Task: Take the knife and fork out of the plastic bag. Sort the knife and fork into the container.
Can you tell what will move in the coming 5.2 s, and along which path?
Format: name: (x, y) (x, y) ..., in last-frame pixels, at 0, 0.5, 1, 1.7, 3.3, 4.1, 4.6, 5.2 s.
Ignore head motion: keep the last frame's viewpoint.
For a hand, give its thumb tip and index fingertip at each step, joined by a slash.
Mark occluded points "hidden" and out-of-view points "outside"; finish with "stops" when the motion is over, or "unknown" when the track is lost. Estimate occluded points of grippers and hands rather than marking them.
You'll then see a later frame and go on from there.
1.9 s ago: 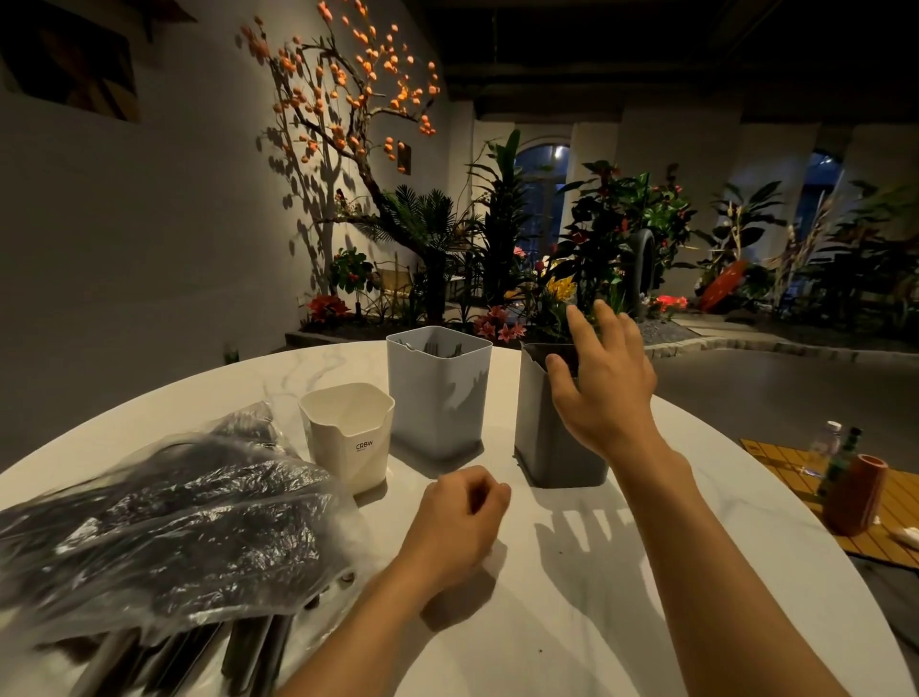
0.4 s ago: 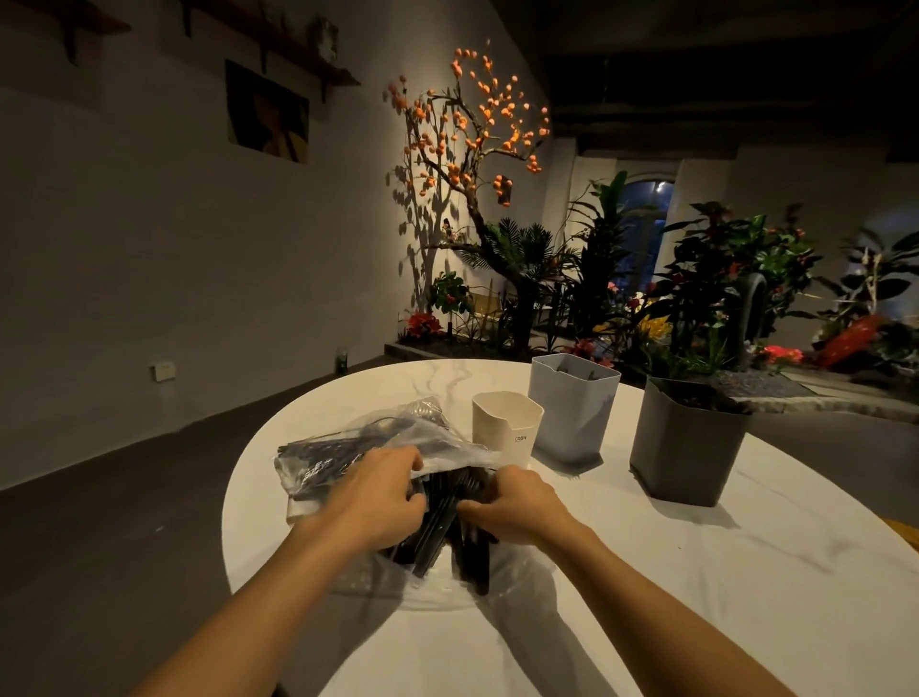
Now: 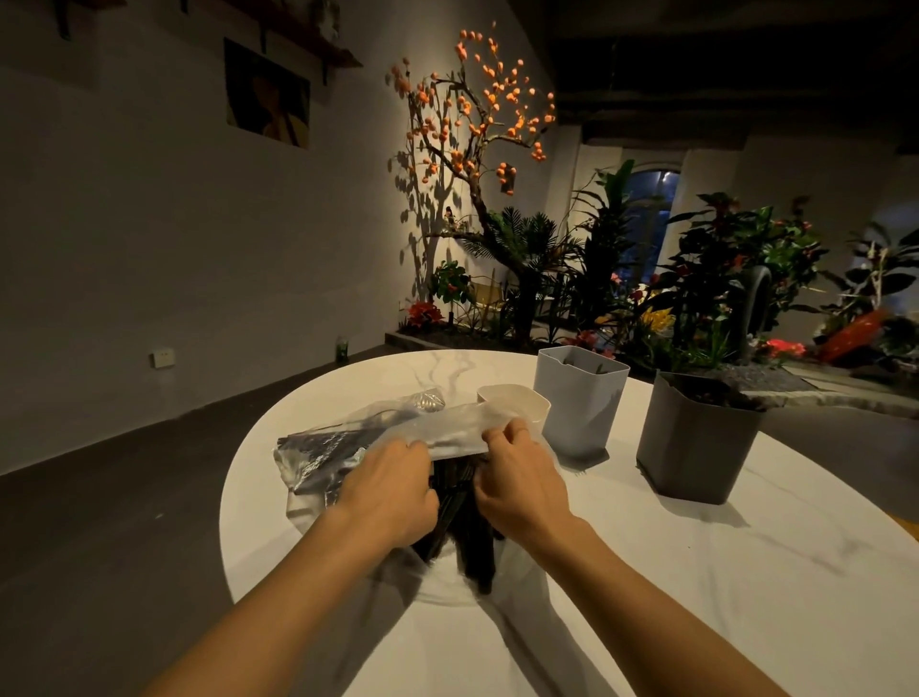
clear plastic bag: (388, 460) (388, 465) (382, 467) (388, 467) (391, 488) stops
bunch of black plastic cutlery: hidden (476, 531) (486, 541) (515, 548) (766, 586) (608, 437) (597, 473) (570, 480)
left hand: (431, 480)/(419, 468) (438, 512)/(416, 469) (439, 516)/(446, 502) (452, 517)/(456, 499) (806, 558)/(760, 543) (682, 438)/(632, 419) (645, 469)/(624, 458) (599, 451)/(601, 466)
right hand: (476, 464)/(479, 443) (435, 486)/(472, 502) (439, 525)/(458, 507) (491, 524)/(496, 509) (708, 539)/(687, 526) (583, 489)/(632, 475) (672, 534)/(688, 490) (619, 460)/(611, 442)

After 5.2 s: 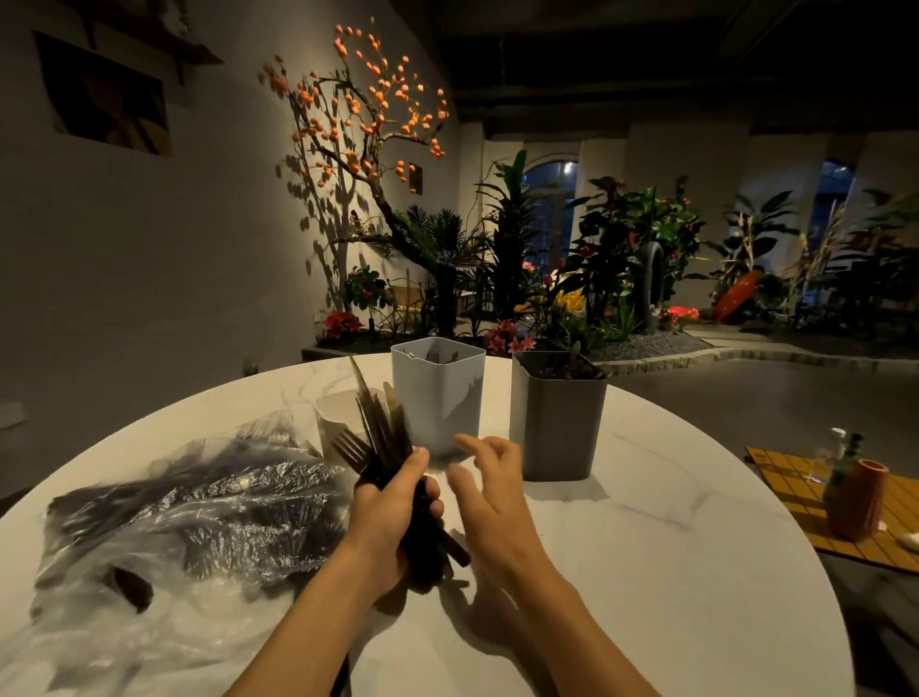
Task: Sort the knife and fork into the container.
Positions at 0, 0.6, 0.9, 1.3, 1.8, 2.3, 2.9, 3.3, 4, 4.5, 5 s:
bunch of black plastic cutlery: (402, 489) (442, 514) (439, 520) (438, 518) (439, 521) (438, 519) (436, 517) (432, 513) (434, 508) (427, 502) (420, 497)
black plastic knife: hidden hidden (478, 478) (486, 476) (512, 445) (588, 322) hidden hidden hidden hidden hidden
black plastic knife: hidden hidden hidden hidden hidden hidden hidden hidden (468, 477) (464, 469) (481, 443)
left hand: (433, 450)/(438, 466) (481, 480)/(496, 501) (477, 492)/(490, 511) (469, 485)/(490, 499) (470, 488)/(485, 499) (473, 489)/(482, 497) (473, 485)/(482, 486) (463, 493)/(469, 498) (463, 475)/(482, 501) (451, 469)/(466, 482) (438, 457)/(458, 479)
right hand: (443, 458)/(444, 438) (472, 455)/(462, 461) (471, 453)/(453, 466) (477, 455)/(465, 464) (504, 417)/(502, 431) (572, 312)/(570, 316) (534, 370)/(559, 327) (436, 412)/(462, 418) (469, 422)/(470, 428) (458, 449)/(452, 456) (470, 435)/(461, 442)

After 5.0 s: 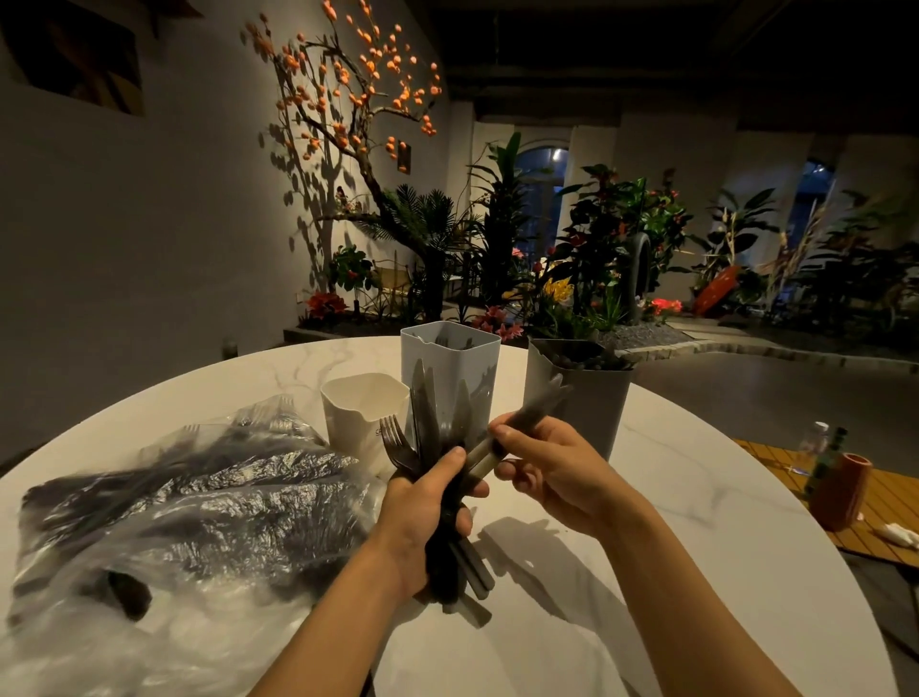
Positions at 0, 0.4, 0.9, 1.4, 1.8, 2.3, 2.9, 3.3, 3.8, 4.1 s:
bunch of black plastic cutlery: (442, 492) (429, 482) (427, 483) (433, 486) (431, 486) (431, 485) (428, 482) (433, 480) (435, 484) (429, 475)
light gray square container: (449, 382) (449, 382) (449, 382) (449, 382) (449, 382) (442, 382) (454, 393) (468, 398) stops
black plastic knife: (508, 435) (523, 309) (491, 301) (597, 292) hidden hidden hidden hidden hidden hidden
black plastic knife: hidden hidden hidden hidden hidden hidden hidden (454, 449) (486, 445) (568, 351)
left hand: (462, 450)/(481, 473) (444, 437)/(454, 461) (443, 438)/(453, 465) (451, 440)/(461, 475) (446, 454)/(456, 477) (443, 453)/(455, 473) (442, 449)/(460, 469) (449, 445)/(470, 462) (458, 444)/(484, 461) (451, 444)/(461, 465)
right hand: (497, 427)/(486, 434) (509, 304)/(502, 307) (483, 295)/(478, 308) (583, 292)/(589, 317) (551, 336)/(601, 323) (459, 376)/(461, 336) (469, 366)/(463, 362) (436, 409)/(456, 420) (484, 423)/(472, 443) (572, 337)/(563, 341)

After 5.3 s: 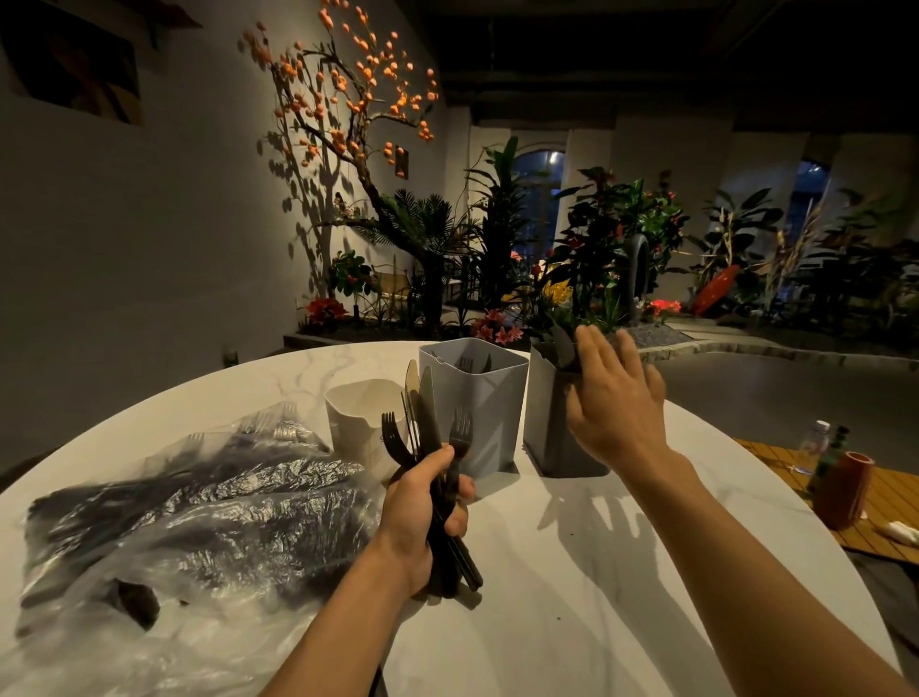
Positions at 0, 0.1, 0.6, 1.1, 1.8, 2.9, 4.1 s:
black plastic fork: (454, 474) (454, 474) (454, 472) (453, 474) (515, 337) hidden hidden
black plastic fork: hidden hidden hidden hidden (422, 483) (417, 478) (536, 328)
left hand: (457, 448)/(466, 467) (457, 448)/(465, 469) (458, 447)/(465, 468) (450, 444)/(473, 465) (467, 452)/(465, 468) (452, 469)/(459, 477) (443, 436)/(458, 454)
right hand: (573, 380)/(584, 321) (569, 381)/(586, 302) (589, 388)/(590, 342) (451, 427)/(448, 449) (527, 307)/(543, 254) (380, 449)/(423, 454) (533, 317)/(524, 322)

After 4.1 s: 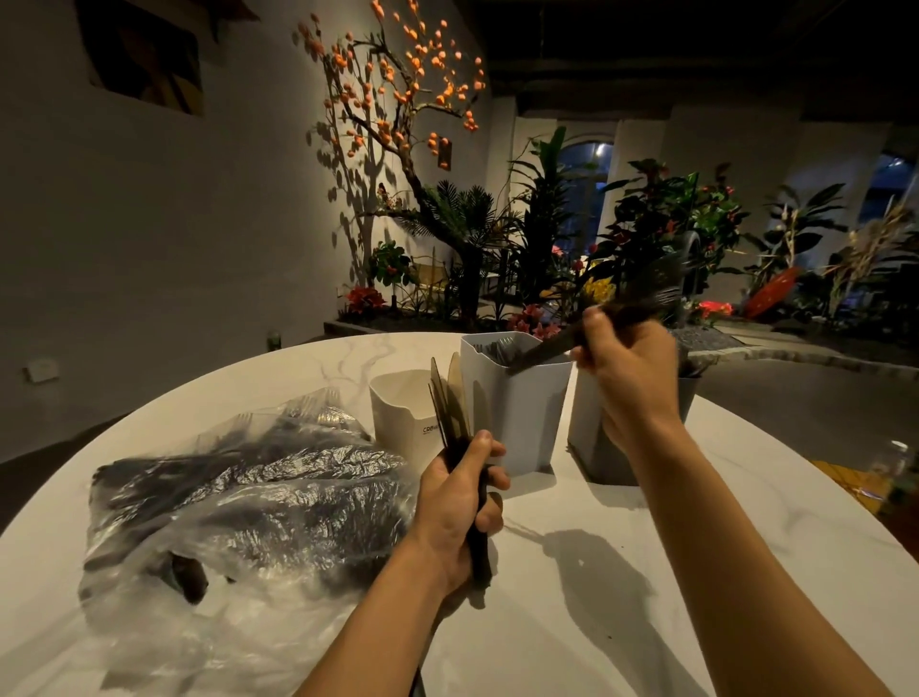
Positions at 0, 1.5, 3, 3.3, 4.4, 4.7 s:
bunch of black plastic cutlery: (462, 474) (504, 502) (493, 488) (491, 488) (502, 496) (523, 498)
black plastic knife: hidden (525, 472) (725, 303) (659, 353) hidden hidden
left hand: (489, 433)/(504, 453) (514, 456)/(544, 472) (514, 450)/(525, 464) (516, 451)/(523, 465) (520, 468)/(532, 480) (524, 465)/(540, 473)
right hand: (593, 313)/(583, 318) (524, 427)/(509, 451) (712, 289)/(696, 303) (648, 360)/(658, 354) (504, 441)/(494, 444) (533, 448)/(509, 452)

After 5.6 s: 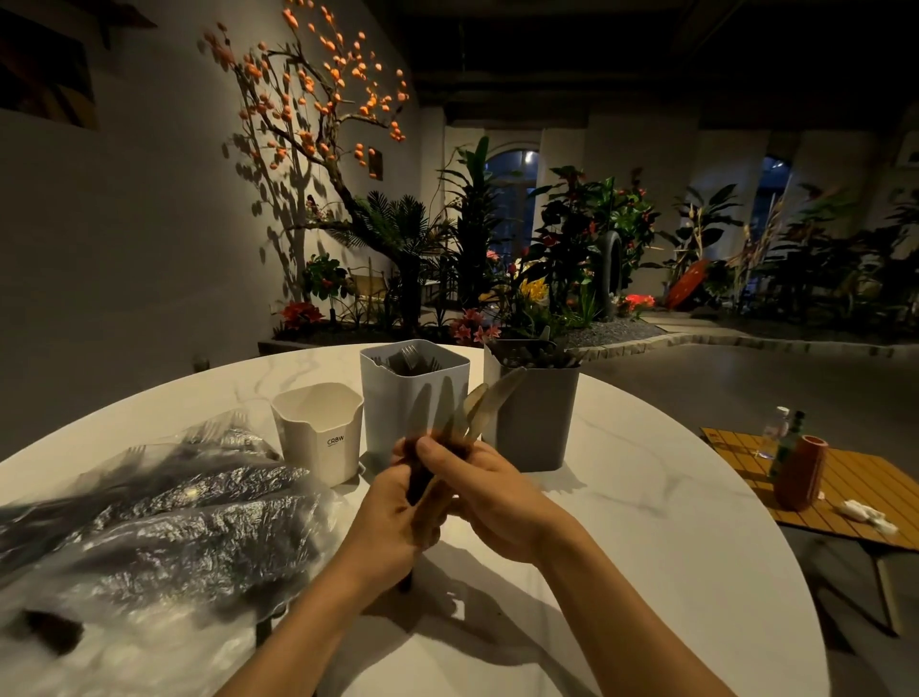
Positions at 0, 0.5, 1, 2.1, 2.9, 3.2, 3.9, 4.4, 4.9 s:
bunch of black plastic cutlery: (437, 467) (438, 475) (435, 455) (484, 278) (509, 304) (518, 302) (517, 315) (507, 326) (522, 358)
left hand: (451, 480)/(456, 486) (344, 535)/(360, 498) (453, 479)/(453, 462) (489, 253)/(505, 286) (533, 313)/(531, 318) (565, 320)/(537, 314) (547, 294)/(512, 272) (493, 258)/(494, 283) (538, 316)/(520, 347)
right hand: (420, 445)/(395, 450) (391, 457)/(401, 451) (404, 442)/(403, 448) (468, 429)/(440, 470) (451, 443)/(446, 460) stops

